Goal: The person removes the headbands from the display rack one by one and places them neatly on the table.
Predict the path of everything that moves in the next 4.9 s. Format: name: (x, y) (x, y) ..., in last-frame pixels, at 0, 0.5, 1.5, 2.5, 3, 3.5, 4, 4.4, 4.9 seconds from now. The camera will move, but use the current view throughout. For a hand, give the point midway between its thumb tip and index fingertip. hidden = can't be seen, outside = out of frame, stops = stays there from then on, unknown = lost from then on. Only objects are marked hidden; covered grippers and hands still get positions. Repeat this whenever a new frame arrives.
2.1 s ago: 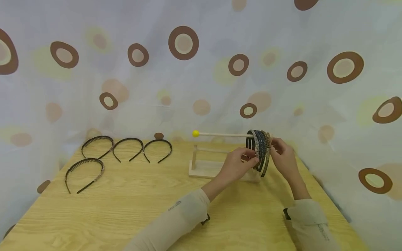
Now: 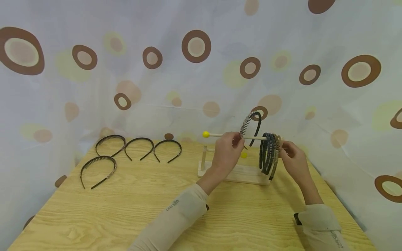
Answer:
black toothed headband with silver decoration: (251, 128) (247, 116) (228, 114) (162, 133) (143, 151) (135, 168) (131, 173) stops
left hand: (246, 138) (240, 129) (219, 125) (153, 138) (134, 150) (128, 163) (124, 167) (124, 167) (136, 159)

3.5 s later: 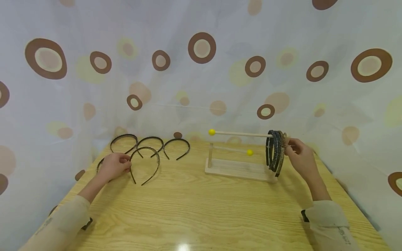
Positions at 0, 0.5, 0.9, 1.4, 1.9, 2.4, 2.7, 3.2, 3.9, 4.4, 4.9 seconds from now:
black toothed headband with blue decoration: (273, 149) (273, 149) (273, 149) (273, 149) (273, 149) (273, 149) (273, 149) (272, 149) (271, 146) (272, 135) (269, 123)
left hand: (139, 159) (136, 163) (136, 163) (146, 156) (188, 152) (246, 156) (270, 149) (279, 153) (276, 151) (272, 143) (268, 133)

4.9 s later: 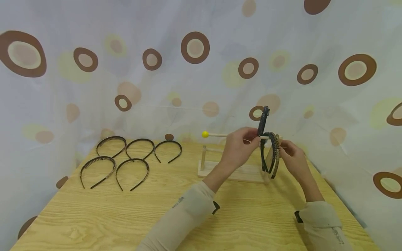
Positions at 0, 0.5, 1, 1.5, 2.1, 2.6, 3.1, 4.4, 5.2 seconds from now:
black toothed headband with blue decoration: (263, 125) (259, 117) (244, 113) (221, 124) (185, 143) (167, 164) (164, 172) stops
left hand: (262, 135) (256, 129) (238, 123) (208, 127) (172, 142) (158, 158) (156, 163) (188, 161) (265, 148)

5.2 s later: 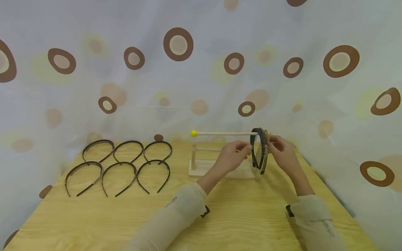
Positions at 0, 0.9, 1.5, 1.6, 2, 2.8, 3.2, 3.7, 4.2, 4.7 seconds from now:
dark toothed headband: (258, 146) (258, 145) (252, 134) (250, 132) (244, 123) (209, 113) (192, 109) (175, 109) (181, 130) (187, 143)
wooden display rack with yellow knobs: (227, 154) (226, 154) (226, 154) (226, 154) (226, 155) (226, 154) (227, 155) (237, 155) (246, 154) (246, 153)
left hand: (254, 144) (265, 141) (259, 133) (257, 131) (250, 125) (211, 113) (192, 110) (173, 111) (176, 126) (180, 137)
right hand: (268, 139) (268, 138) (267, 139) (267, 139) (267, 139) (267, 139) (267, 140) (279, 140) (288, 140) (288, 139)

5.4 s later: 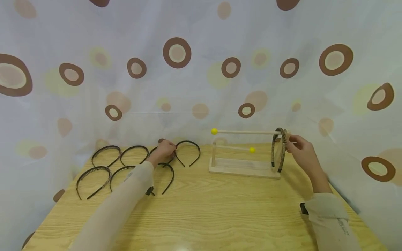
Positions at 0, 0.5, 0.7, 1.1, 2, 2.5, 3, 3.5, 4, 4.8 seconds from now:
brown toothed headband: (279, 148) (279, 148) (279, 148) (279, 148) (279, 147) (277, 143) (277, 140) (276, 130) (274, 110) (220, 105)
left hand: (182, 147) (180, 149) (182, 143) (211, 146) (284, 153) (282, 153) (276, 150) (271, 139) (265, 122) (210, 121)

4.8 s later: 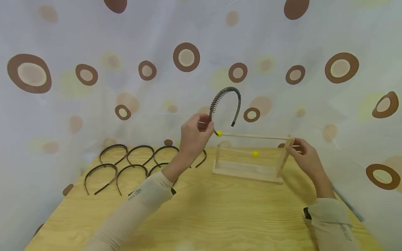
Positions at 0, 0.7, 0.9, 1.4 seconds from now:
brown toothed headband: (225, 108) (195, 150) (197, 160) hidden
left hand: (216, 122) (184, 153) (183, 160) unknown

